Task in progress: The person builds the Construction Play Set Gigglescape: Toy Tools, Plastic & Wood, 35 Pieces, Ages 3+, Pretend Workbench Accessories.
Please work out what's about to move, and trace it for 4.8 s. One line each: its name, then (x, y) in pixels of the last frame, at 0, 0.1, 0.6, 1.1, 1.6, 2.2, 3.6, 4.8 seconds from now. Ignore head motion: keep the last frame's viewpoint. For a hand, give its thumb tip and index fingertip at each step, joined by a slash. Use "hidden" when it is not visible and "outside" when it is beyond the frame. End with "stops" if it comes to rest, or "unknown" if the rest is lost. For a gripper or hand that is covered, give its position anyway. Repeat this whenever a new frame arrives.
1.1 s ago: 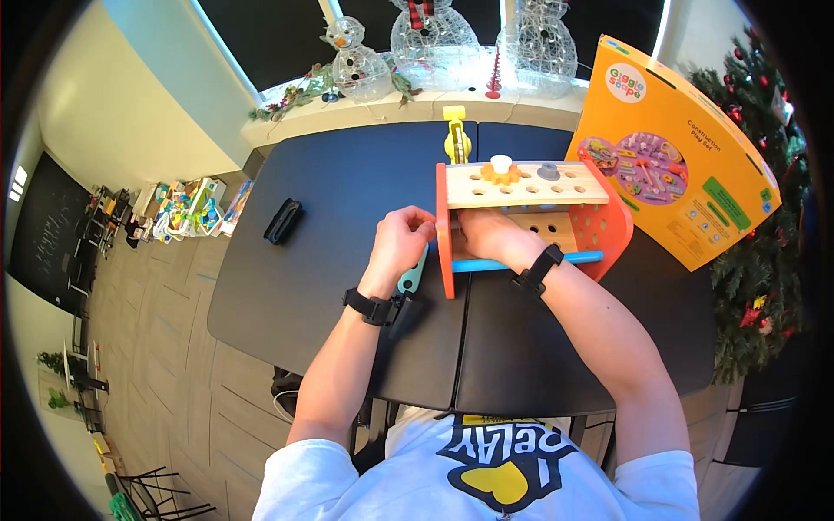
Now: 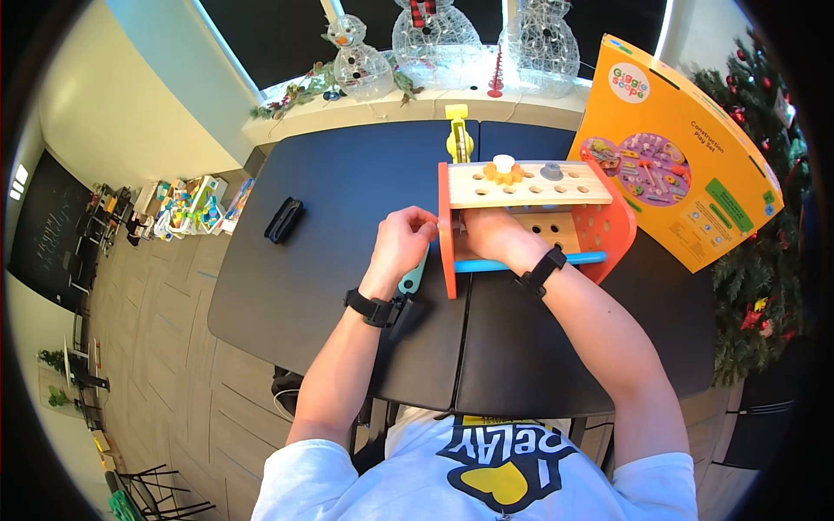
left hand: (432, 224)/(433, 223) (432, 224)/(433, 223) (432, 224)/(433, 223) (432, 224)/(434, 223) (431, 225)/(434, 224) (434, 225)/(434, 224) (431, 225)/(434, 224) (439, 187)/(441, 220)
right hand: (452, 226)/(457, 212) (453, 226)/(457, 212) (455, 223)/(459, 210) (458, 235)/(459, 214) (462, 227)/(461, 211) (452, 231)/(457, 217) (456, 227)/(460, 220) (621, 194)/(619, 178)

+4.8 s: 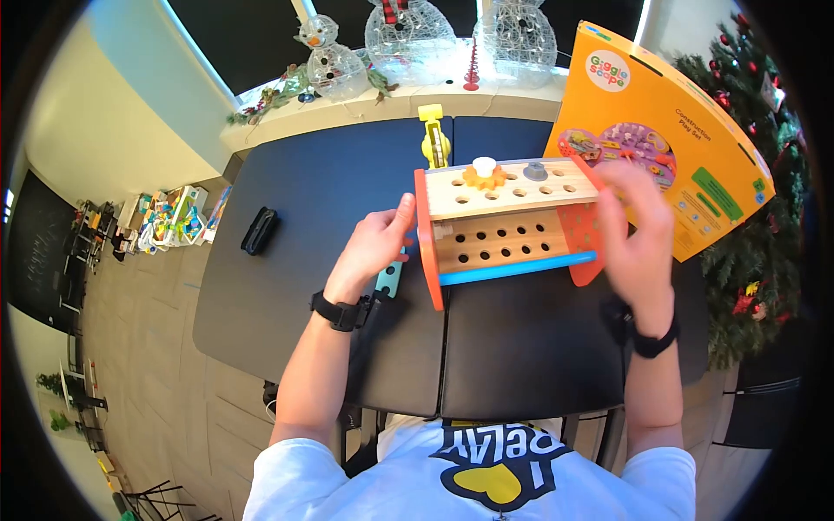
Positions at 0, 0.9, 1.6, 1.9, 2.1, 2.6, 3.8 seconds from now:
wooden toy workbench with red sides: (508, 219) (508, 208) (506, 207) (500, 204) stops
teal three-hole strip: (390, 274) (390, 274) (390, 274) (386, 263) (369, 227) (430, 214) (436, 208)
small black case: (259, 231) (259, 231) (259, 231) (259, 231) (259, 231) (259, 231) (263, 202)
left hand: (410, 192)/(416, 223) (413, 207)/(414, 174) (403, 242)/(390, 231) (382, 281)/(369, 257) (364, 252)/(354, 227) (414, 230)/(419, 195) (262, 216)/(245, 216)
right hand: (602, 192)/(599, 174) (618, 177)/(586, 172) (609, 199)/(590, 179) (601, 198)/(593, 172) (600, 197)/(593, 171) (590, 189)/(585, 162) (577, 222)/(597, 159)

